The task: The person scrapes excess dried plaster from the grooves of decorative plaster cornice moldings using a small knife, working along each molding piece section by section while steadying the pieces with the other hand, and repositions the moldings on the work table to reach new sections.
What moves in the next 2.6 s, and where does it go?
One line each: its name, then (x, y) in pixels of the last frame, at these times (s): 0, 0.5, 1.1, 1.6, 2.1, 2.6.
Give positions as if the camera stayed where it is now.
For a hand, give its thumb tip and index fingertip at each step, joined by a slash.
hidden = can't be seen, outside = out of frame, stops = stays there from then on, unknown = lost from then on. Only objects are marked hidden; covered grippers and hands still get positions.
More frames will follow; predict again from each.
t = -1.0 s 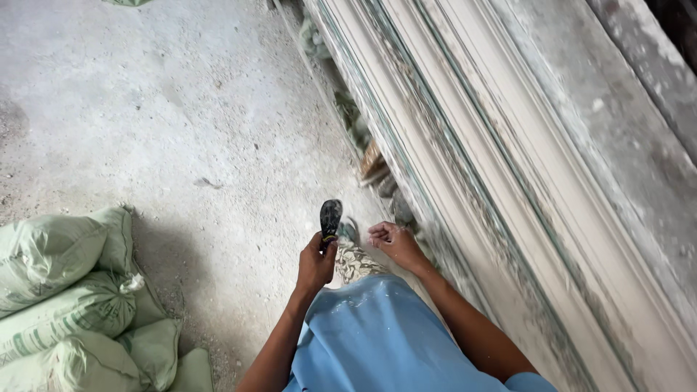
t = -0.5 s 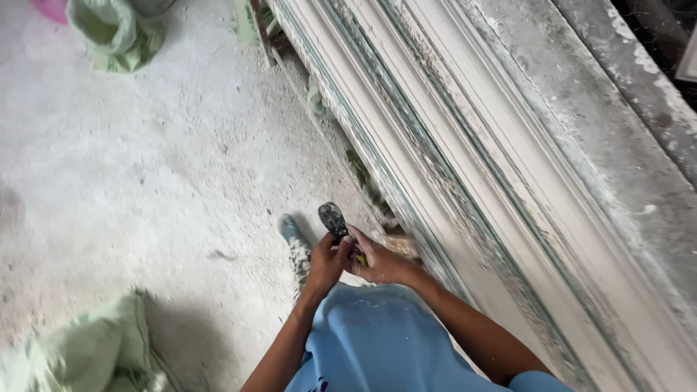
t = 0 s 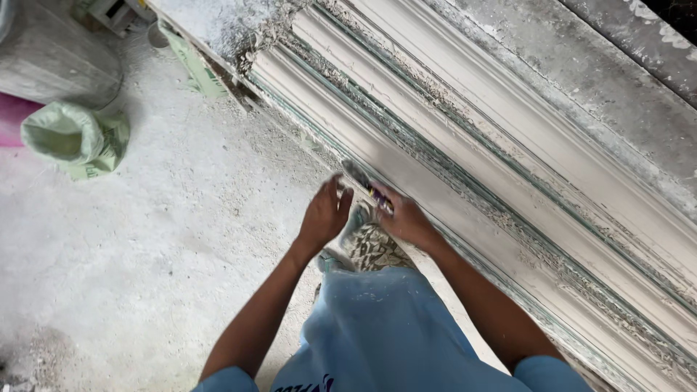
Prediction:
small scraper knife with purple and yellow handle: (366, 186) (362, 135) (337, 119) (337, 113) (365, 116) (299, 73)
left hand: (351, 191)/(342, 174) (342, 142)/(355, 122) (323, 126)/(324, 118) (308, 111)/(311, 99) (299, 109)/(293, 84) (291, 94)/(299, 89)
right hand: (374, 211)/(372, 181) (368, 148)/(368, 137) (333, 128)/(339, 127) (335, 120)/(340, 113) (365, 118)/(364, 129) (309, 101)/(306, 101)

